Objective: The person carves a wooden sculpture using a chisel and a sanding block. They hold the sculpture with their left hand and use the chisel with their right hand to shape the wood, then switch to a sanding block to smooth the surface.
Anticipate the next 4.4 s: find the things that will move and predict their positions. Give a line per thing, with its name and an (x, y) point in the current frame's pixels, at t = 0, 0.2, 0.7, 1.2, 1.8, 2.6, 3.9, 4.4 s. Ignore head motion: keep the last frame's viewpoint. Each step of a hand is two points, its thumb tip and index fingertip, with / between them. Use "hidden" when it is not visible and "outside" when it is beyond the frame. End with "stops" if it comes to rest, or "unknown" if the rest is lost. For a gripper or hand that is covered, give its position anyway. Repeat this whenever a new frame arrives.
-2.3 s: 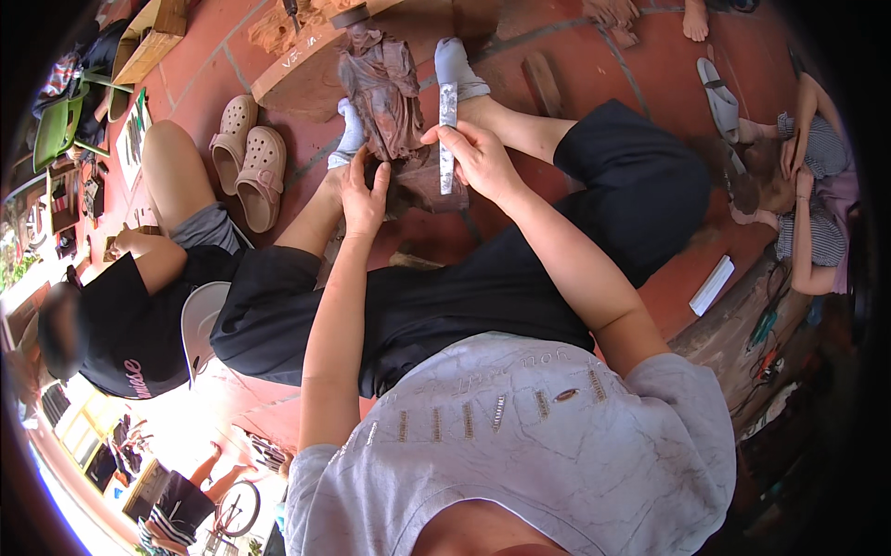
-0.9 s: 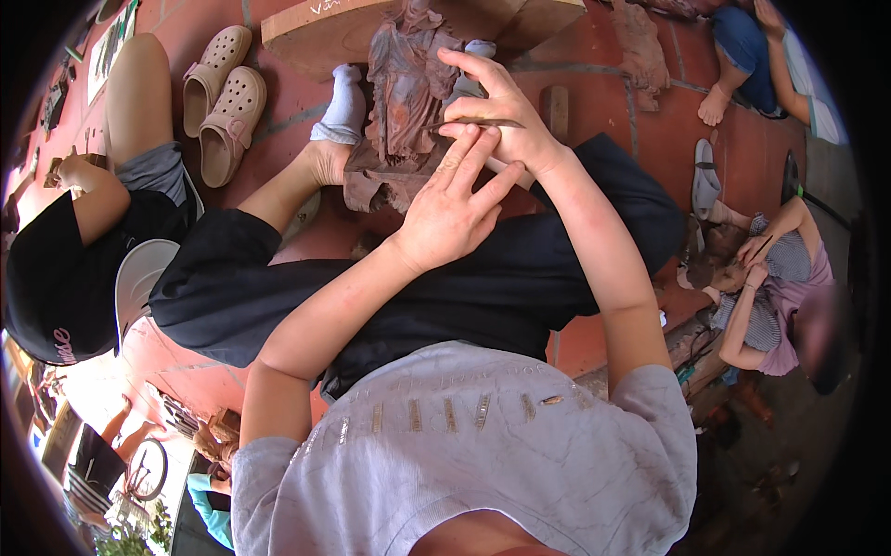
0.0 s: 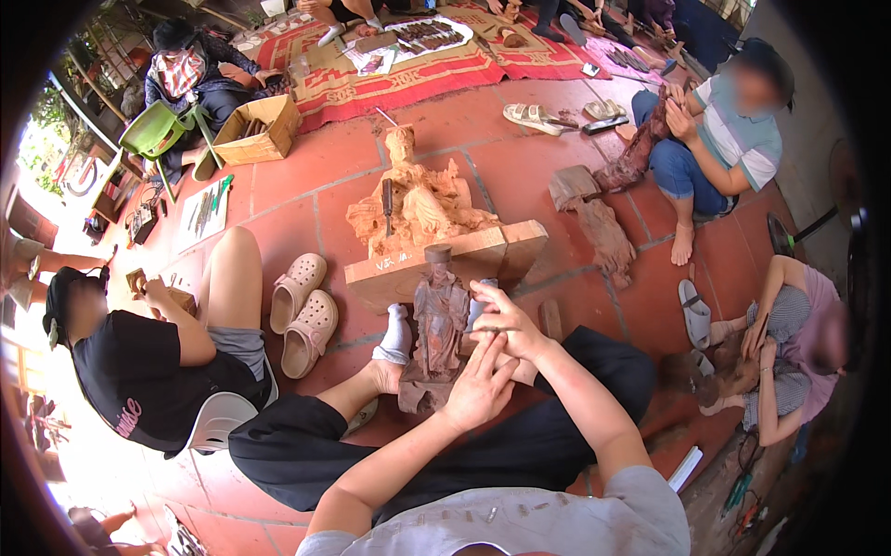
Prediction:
left hand: (506, 388)/(514, 363) (500, 395)/(507, 371) (508, 377)/(515, 352) (514, 395)/(526, 374) (513, 396)/(524, 371) (514, 395)/(527, 373) (513, 380)/(521, 360) (503, 415)/(514, 395)
right hand: (475, 336)/(473, 325) (467, 353)/(468, 343) (476, 330)/(477, 322) (487, 334)/(488, 327) (476, 346)/(481, 336) (477, 350)/(478, 340) (472, 335)/(474, 328) (468, 334)/(471, 325)

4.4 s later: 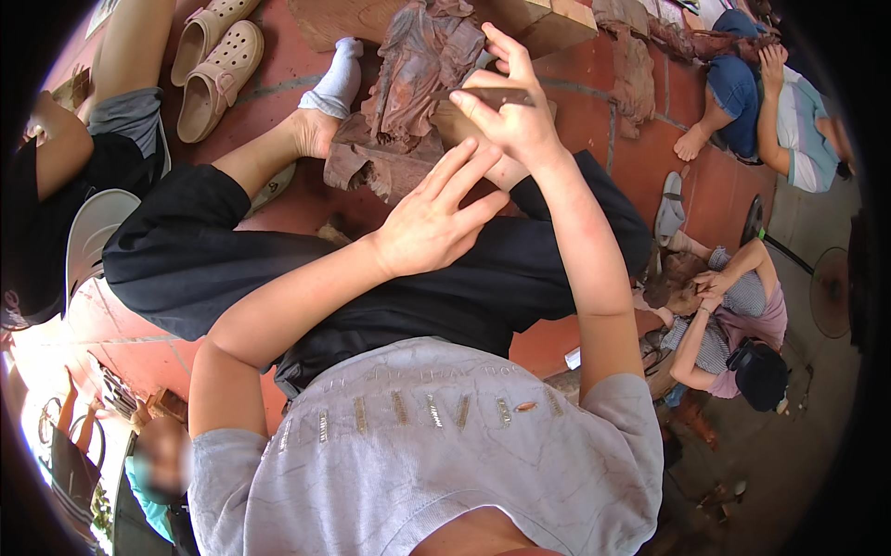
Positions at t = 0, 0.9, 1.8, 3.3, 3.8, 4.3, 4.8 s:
flat metal chisel blade: (487, 96) (483, 87) (487, 46) (492, 86) (493, 61) (486, 77) (484, 76)
left hand: (472, 222)/(500, 201) (434, 207)/(450, 183) stops
right hand: (458, 94)/(466, 82) (452, 89)/(461, 65) (456, 60)/(465, 63) (458, 89)/(464, 77) (456, 71)/(463, 64) (447, 84)/(453, 79) (448, 85)/(458, 77)

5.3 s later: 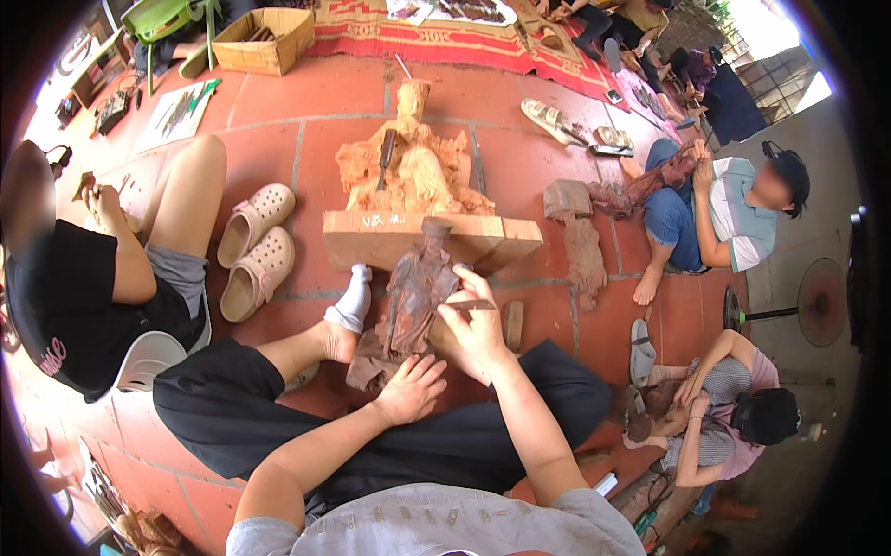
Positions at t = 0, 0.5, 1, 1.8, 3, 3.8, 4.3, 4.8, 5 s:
flat metal chisel blade: (465, 306) (449, 312) (465, 303) (446, 313) (476, 306) (469, 320) (473, 310) (459, 324) (472, 318)

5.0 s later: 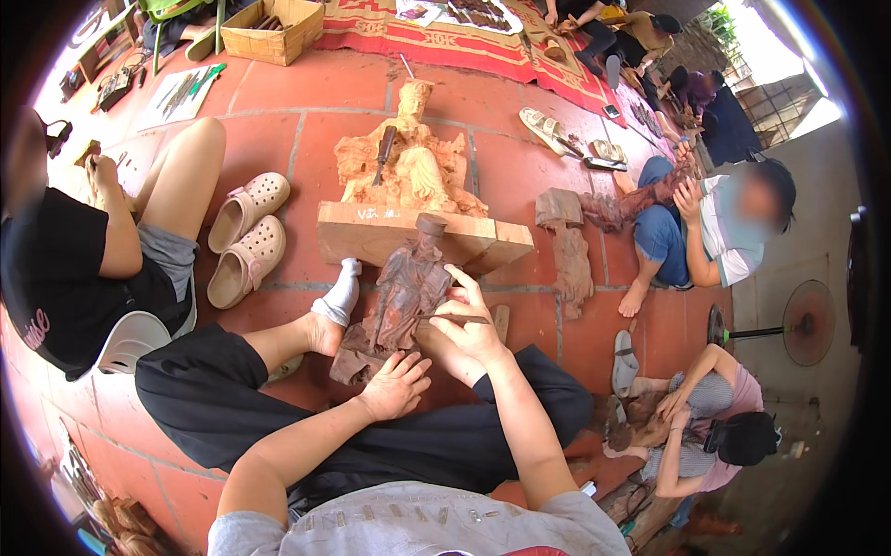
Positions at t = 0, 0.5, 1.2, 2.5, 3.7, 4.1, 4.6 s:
flat metal chisel blade: (459, 318) (452, 325) (467, 319) (464, 345) (387, 377) (385, 361) (399, 368)
left hand: (418, 400)/(428, 380) (418, 399)/(427, 381) (417, 395)/(429, 379) (417, 382)/(414, 358) (402, 386)/(403, 376) (399, 368)/(401, 361) (404, 375)/(407, 367)
right hand: (432, 323)/(437, 317) (429, 326)/(434, 319) (439, 316)/(444, 311) (451, 338)/(450, 329) (393, 383)/(393, 356) (398, 363)/(395, 343) (399, 369)/(402, 346)

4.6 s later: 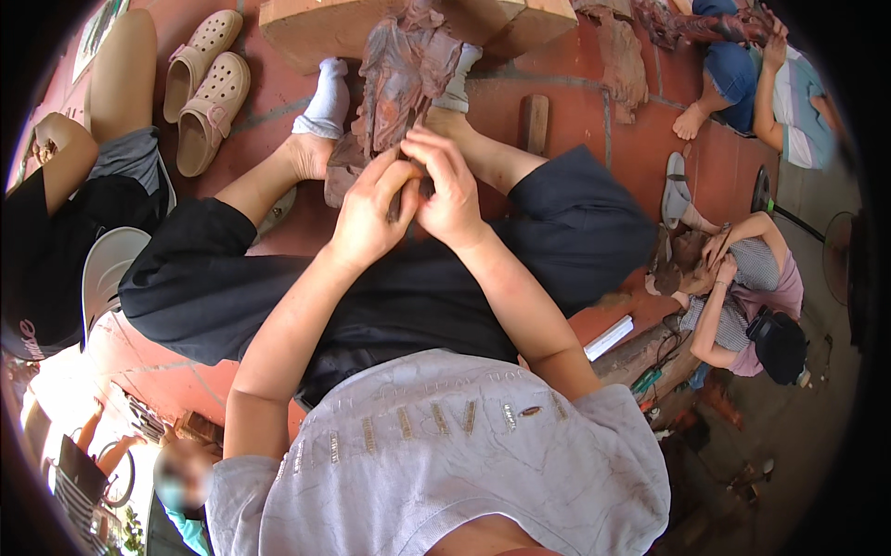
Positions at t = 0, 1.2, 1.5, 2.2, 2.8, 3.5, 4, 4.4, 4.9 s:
flat metal chisel blade: (404, 178) (378, 194) (386, 187) (375, 197) (369, 199) (365, 196) (371, 202) stops
left hand: (411, 186)/(414, 175) (396, 202)/(395, 193) (401, 198)/(400, 188) (390, 204)/(390, 193) (386, 209)/(385, 197) (381, 208)/(381, 200) (383, 214)/(384, 206) stops
right hand: (406, 178)/(403, 149) (394, 192)/(388, 162) (394, 189)/(392, 157) (386, 198)/(383, 167) (383, 199)/(380, 168) (379, 202)/(374, 172) stops

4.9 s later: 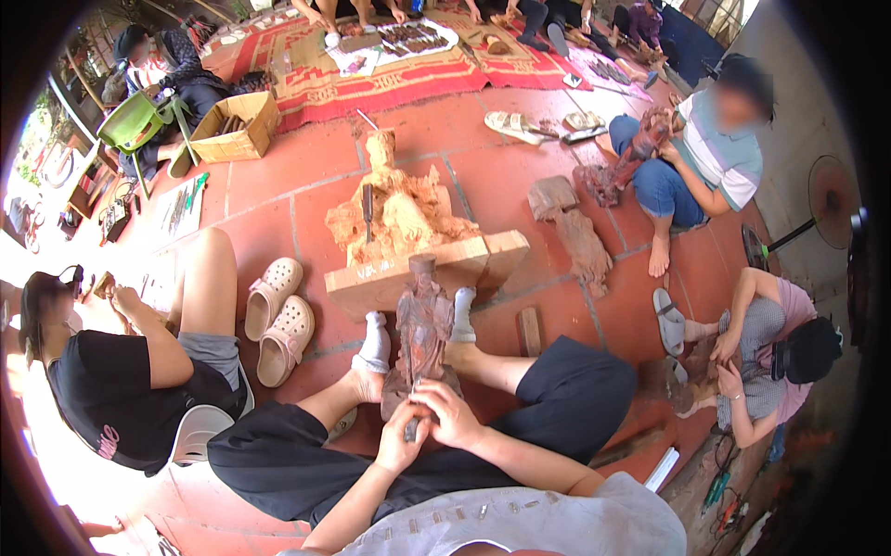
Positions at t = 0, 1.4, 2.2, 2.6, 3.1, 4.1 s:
flat metal chisel blade: (415, 413) (404, 420) (409, 410) (411, 411) (413, 408) (425, 390)
left hand: (427, 421)/(425, 413) (417, 423)/(416, 416) (423, 413)/(421, 407) (426, 414)/(424, 407) (430, 413)/(426, 402) (437, 397)/(438, 387)
right hand: (425, 416)/(413, 395) (414, 421)/(406, 404) (423, 409)/(416, 392) (426, 410)/(419, 394) (429, 406)/(419, 390) (439, 386)/(431, 371)

